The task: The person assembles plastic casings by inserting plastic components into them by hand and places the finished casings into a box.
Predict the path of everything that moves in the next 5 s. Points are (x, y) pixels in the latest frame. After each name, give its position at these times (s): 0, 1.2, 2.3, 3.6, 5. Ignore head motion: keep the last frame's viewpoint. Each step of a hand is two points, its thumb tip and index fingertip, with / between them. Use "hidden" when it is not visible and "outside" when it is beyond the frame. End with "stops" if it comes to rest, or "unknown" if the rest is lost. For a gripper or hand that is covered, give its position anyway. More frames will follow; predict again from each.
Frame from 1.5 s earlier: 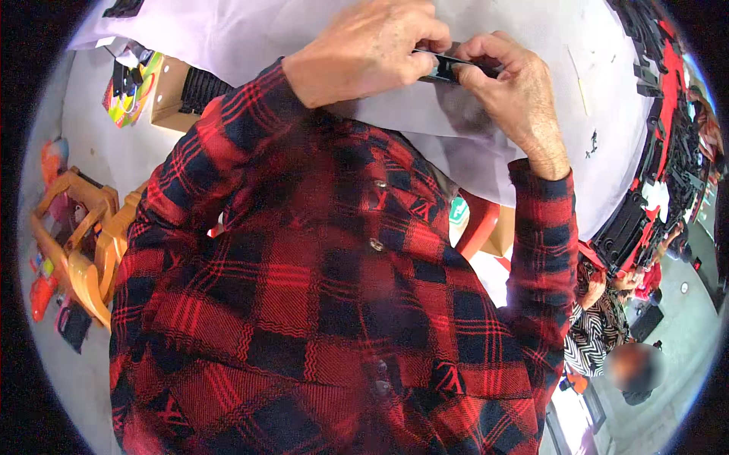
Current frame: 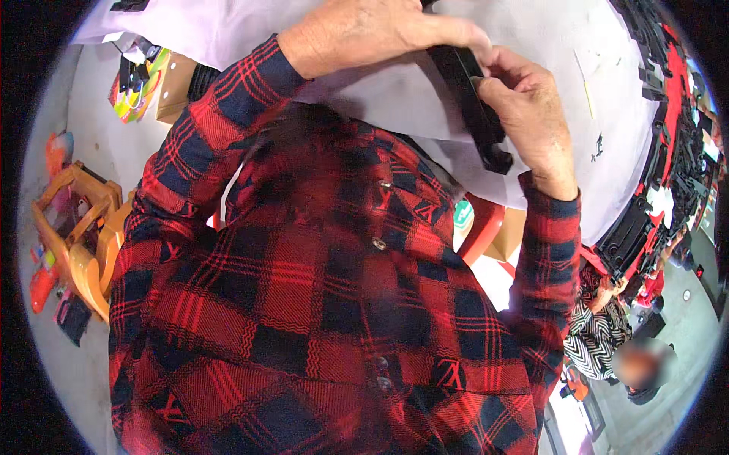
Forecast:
long black plastic casing: (460, 77) (454, 63) (450, 54) (438, 57) (441, 58)
left hand: (467, 34)/(463, 2) (428, 59)/(476, 52) (437, 70)/(471, 71) (438, 75)/(471, 77) (441, 74)/(473, 78)
right hand: (474, 83)/(463, 69) (529, 68)/(548, 62) (486, 72)/(485, 65) (484, 78)/(481, 71) (482, 76)/(489, 68)

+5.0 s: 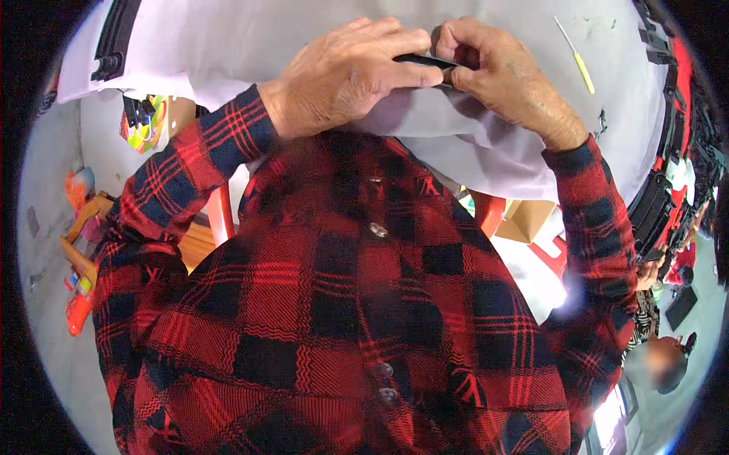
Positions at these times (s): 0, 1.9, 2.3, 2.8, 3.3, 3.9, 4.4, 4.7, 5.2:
long black plastic casing: (399, 61) (387, 66) (386, 70) (401, 61) (408, 67) (412, 67) (405, 71) (415, 70) (420, 63)
left hand: (399, 80)/(436, 76) (386, 86)/(425, 82) (378, 89)/(418, 86) (420, 77)/(443, 79) (404, 59)/(426, 42) (381, 56)/(392, 40) (374, 61)/(381, 46) (377, 62)/(386, 43) (364, 72)/(391, 39)
right hand: (451, 68)/(455, 59) (450, 77)/(443, 59) (436, 79)/(426, 55) (461, 80)/(449, 61) (484, 104)/(490, 83) (423, 124)/(440, 92) (416, 124)/(435, 88) (430, 121)/(449, 87) (466, 109)/(479, 75)

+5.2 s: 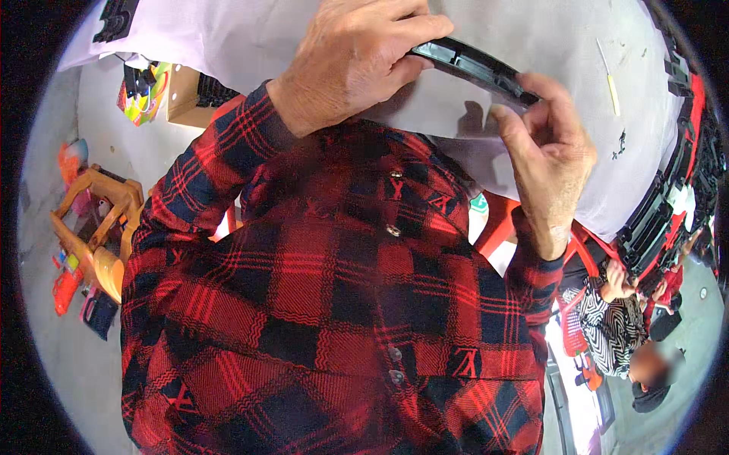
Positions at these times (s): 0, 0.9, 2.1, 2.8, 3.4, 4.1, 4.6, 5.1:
long black plastic casing: (461, 59) (435, 52) (467, 49) (478, 54) outside hidden hidden hidden
left hand: (403, 60)/(438, 30) (415, 56)/(437, 31) (391, 59)/outside (442, 64)/(451, 1) outside unknown
right hand: (503, 113)/(522, 83) (462, 86)/(453, 60) (578, 96)/(575, 92) (579, 99)/(576, 86) (580, 100)/(576, 86) (573, 98)/(565, 87) stops

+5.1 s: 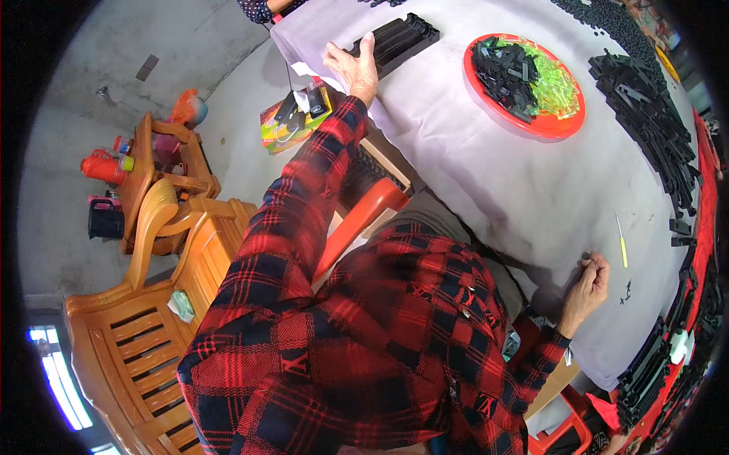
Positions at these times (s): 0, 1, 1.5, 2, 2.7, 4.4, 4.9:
long black plastic casing: (402, 52) (401, 57) (402, 54) (396, 59) (303, 148) (367, 192) hidden
stack of black plastic casings: (392, 42) (394, 46) (394, 45) (390, 47) (291, 142) (359, 174) (352, 175)
left hand: (371, 38)/(329, 45) (395, 42)/(379, 21) (398, 50)/(387, 27) (391, 52)/(382, 30) (300, 149)/(274, 142) (366, 195)/(360, 176) (368, 202)/(363, 183)
right hand: (595, 261)/(591, 254) (594, 262)/(590, 256) (593, 263)/(590, 258) (590, 264)/(587, 258) (598, 254)/(597, 248) (497, 189)/(512, 178) (501, 191)/(515, 180)

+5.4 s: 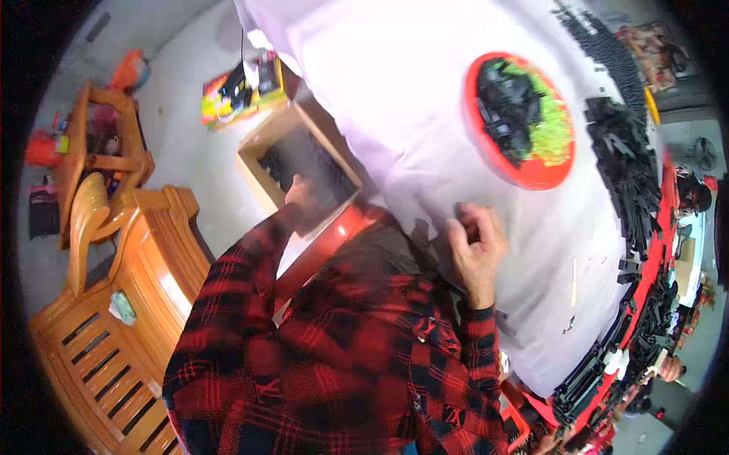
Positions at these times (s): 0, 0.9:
left hand: (301, 193)/(302, 183) (492, 246)/(503, 225)

